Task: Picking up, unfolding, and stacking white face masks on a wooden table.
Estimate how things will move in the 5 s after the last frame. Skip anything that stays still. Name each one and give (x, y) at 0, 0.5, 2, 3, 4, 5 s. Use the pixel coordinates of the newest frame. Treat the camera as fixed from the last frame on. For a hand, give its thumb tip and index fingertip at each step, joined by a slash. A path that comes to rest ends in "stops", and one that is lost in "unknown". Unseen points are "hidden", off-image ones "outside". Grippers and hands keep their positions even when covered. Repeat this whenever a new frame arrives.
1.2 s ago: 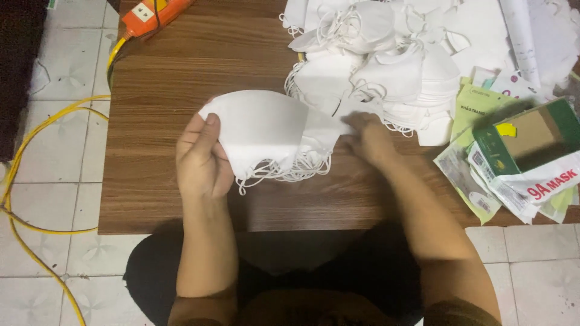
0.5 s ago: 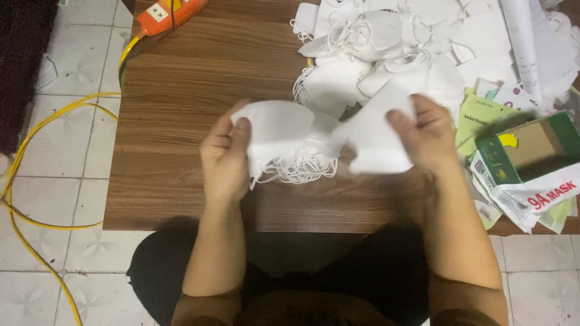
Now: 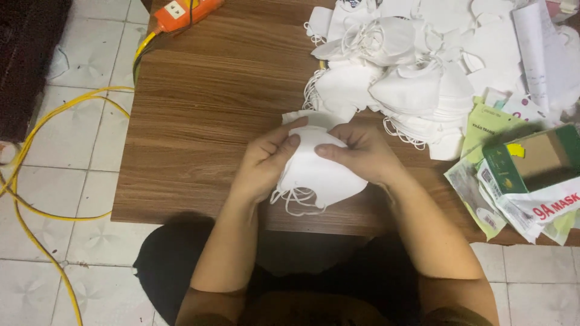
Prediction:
stack of white face masks: (313, 168) (229, 115) (239, 116) (247, 118) (318, 164) (266, 123)
thick bundle of white face masks: (308, 120) (319, 138) (415, 149) stops
white face mask: (326, 170) (231, 118) (241, 119) (248, 121) hidden hidden
white face mask: hidden hidden (338, 105) (326, 139) (330, 170) (266, 125)
white face mask: hidden hidden hidden (338, 104) (338, 104) (329, 138)
left hand: (295, 141)/(303, 125) (193, 111)/(178, 89) (202, 113)/(190, 93) (211, 113)/(202, 93) (308, 140)/(312, 127) (228, 117)/(225, 103)
right hand: (317, 150)/(325, 150) (298, 172)/(289, 142) (355, 101)/(356, 89) (293, 174)/(300, 158) (337, 151)/(336, 148) (336, 144)/(347, 120)

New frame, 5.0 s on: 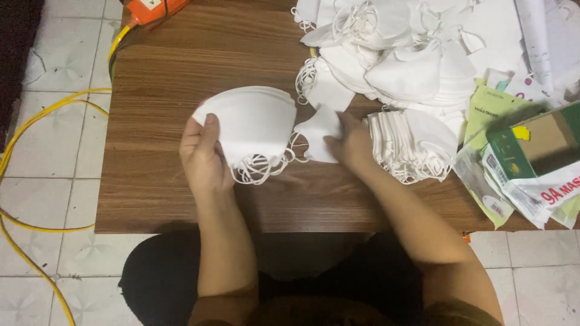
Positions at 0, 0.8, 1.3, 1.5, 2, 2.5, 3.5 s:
stack of white face masks: (251, 122) (315, 170) (317, 162) (307, 153) (280, 136) (279, 136) (311, 158)
white face mask: (320, 134) (326, 174) (322, 163) (312, 155) (282, 137) (281, 136) hidden
white face mask: hidden hidden hidden hidden hidden (400, 66) (327, 162)
left hand: (210, 118)/(206, 103) (297, 145)/(301, 142) (291, 136)/(295, 134) (276, 128)/(280, 127) (238, 123)/(244, 119) (238, 121)/(246, 119) (289, 131)/(296, 129)
right hand: (327, 140)/(338, 115) (319, 158)/(322, 150) (425, 129)/(433, 105) (426, 115)/(430, 93) (399, 94)/(400, 79) (407, 88)/(410, 84) (339, 148)/(339, 141)

